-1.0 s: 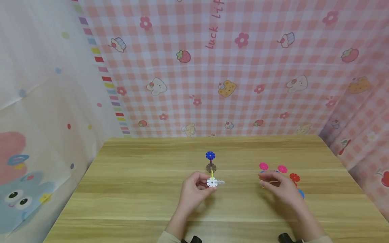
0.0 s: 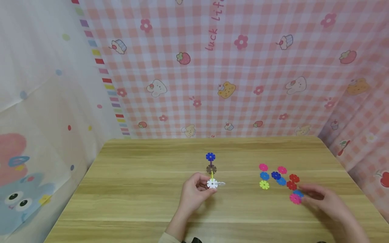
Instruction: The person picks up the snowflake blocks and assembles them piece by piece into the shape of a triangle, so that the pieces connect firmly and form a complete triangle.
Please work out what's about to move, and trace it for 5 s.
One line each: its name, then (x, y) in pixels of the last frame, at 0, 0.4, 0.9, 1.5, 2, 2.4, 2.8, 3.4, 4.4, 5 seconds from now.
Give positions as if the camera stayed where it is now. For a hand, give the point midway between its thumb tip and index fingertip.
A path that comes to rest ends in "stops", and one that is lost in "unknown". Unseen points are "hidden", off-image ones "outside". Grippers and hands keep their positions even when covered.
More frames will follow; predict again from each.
multicolored snowflake block chain: (212, 172) (212, 172) (212, 172) (211, 172) (210, 171) (210, 171) (211, 172) (213, 171) (209, 173) (204, 174)
white snowflake block: (221, 183) (221, 183) (221, 183) (221, 183) (219, 182) (220, 182) (220, 183) (221, 183) (214, 187) (212, 188)
pink snowflake block: (295, 198) (294, 198) (298, 197) (297, 190) (247, 182) (229, 183) (228, 186) (227, 186) (221, 189) (219, 188)
right hand: (294, 189) (289, 193) (292, 193) (292, 185) (244, 178) (228, 179) (226, 181) (225, 180) (220, 183) (222, 181)

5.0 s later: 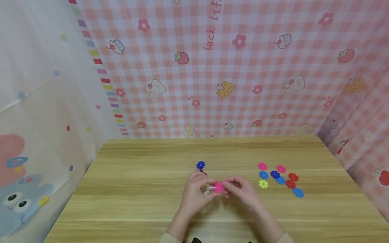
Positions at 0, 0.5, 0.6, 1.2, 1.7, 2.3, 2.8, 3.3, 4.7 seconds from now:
yellow snowflake block: (263, 184) (263, 184) (263, 184) (263, 184) (245, 184) (225, 185) (223, 186) stops
right hand: (221, 181) (254, 178) (257, 178) (258, 181) (244, 179) (227, 181) (225, 183) (224, 183) (283, 176)

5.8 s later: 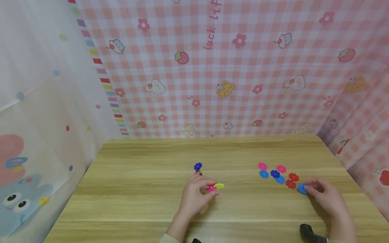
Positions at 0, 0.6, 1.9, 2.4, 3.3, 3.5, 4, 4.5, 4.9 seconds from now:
multicolored snowflake block chain: (199, 173) (200, 174) (201, 174) (198, 171) (202, 171) (202, 164) (191, 169) (186, 169) (187, 170)
pink snowflake block: (211, 188) (211, 188) (211, 188) (209, 184) (215, 172) (215, 170) (206, 185) (202, 184) (202, 184)
yellow snowflake block: (219, 186) (219, 186) (219, 186) (217, 182) (222, 173) (221, 172) (211, 183) (207, 181) (207, 181)
light blue snowflake block: (302, 189) (247, 181) (227, 187) (223, 183) (229, 176) (227, 175) (217, 184) (213, 182) (213, 182)
left hand: (215, 184) (216, 184) (216, 184) (214, 180) (198, 167) (198, 167) (214, 178) stops
right hand: (298, 181) (247, 175) (226, 181) (222, 178) (228, 169) (228, 170) (217, 178) (225, 171) (256, 168)

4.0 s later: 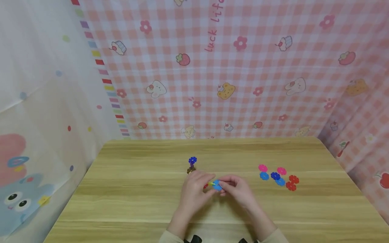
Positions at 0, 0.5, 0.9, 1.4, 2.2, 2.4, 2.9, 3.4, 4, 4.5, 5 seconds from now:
multicolored snowflake block chain: (191, 170) (186, 169) (187, 171) (187, 170) (191, 168) (190, 168) (189, 169) (189, 166) (205, 180) (207, 179) (207, 191)
white snowflake block: hidden hidden hidden hidden hidden hidden hidden hidden (211, 178) (213, 177) (213, 188)
pink snowflake block: (206, 186) (202, 185) (202, 185) (202, 183) (207, 180) (207, 180) (207, 181) (212, 179) (218, 177) (220, 176) (219, 184)
yellow snowflake block: (211, 184) (208, 182) (207, 182) (207, 180) (212, 178) (211, 178) (211, 179) (210, 177) (225, 175) (227, 175) (226, 182)
light blue snowflake block: (217, 185) (214, 183) (213, 183) (213, 181) (218, 178) (217, 178) (217, 179) (217, 177) (232, 175) (234, 174) (233, 180)
light blue snowflake block: (264, 176) (264, 176) (264, 176) (263, 176) (226, 178) (225, 179) (224, 179) (222, 177) (239, 173) (241, 173) (239, 178)
left hand: (215, 179) (213, 180) (213, 180) (212, 179) (217, 174) (217, 175) (216, 176) (216, 174) (202, 165) (195, 163) (193, 165)
right hand: (218, 179) (225, 173) (257, 170) (257, 173) (226, 175) (224, 175) (221, 175) (221, 174) (235, 170) (239, 171) (236, 174)

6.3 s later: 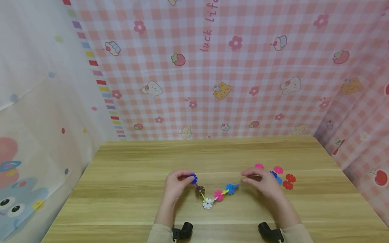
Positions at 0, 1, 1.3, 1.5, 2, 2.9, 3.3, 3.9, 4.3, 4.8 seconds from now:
red snowflake block: (288, 185) (287, 184) (287, 184) (283, 184) (233, 176) (206, 173) stops
left hand: (193, 173) (195, 175) (195, 174) (195, 174) (195, 174) (197, 174) (197, 174) (199, 170) (203, 170) (205, 174)
right hand: (241, 174) (281, 182) (281, 182) (278, 179) (232, 171) (206, 171) (205, 171) (206, 172) stops

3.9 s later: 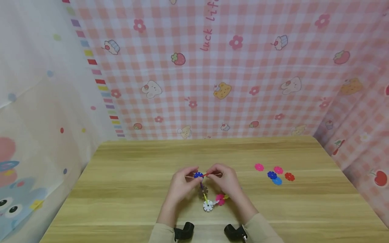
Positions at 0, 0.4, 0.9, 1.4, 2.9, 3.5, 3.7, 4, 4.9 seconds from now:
pink snowflake block: (259, 167) (259, 167) (259, 167) (259, 167) (259, 168) (227, 173) (221, 174) (217, 174) (217, 172)
left hand: (199, 170) (203, 170) (205, 174) stops
right hand: (206, 172) (206, 171) (208, 171) (227, 168) (254, 165) (225, 168) (218, 169) (216, 168) (215, 167)

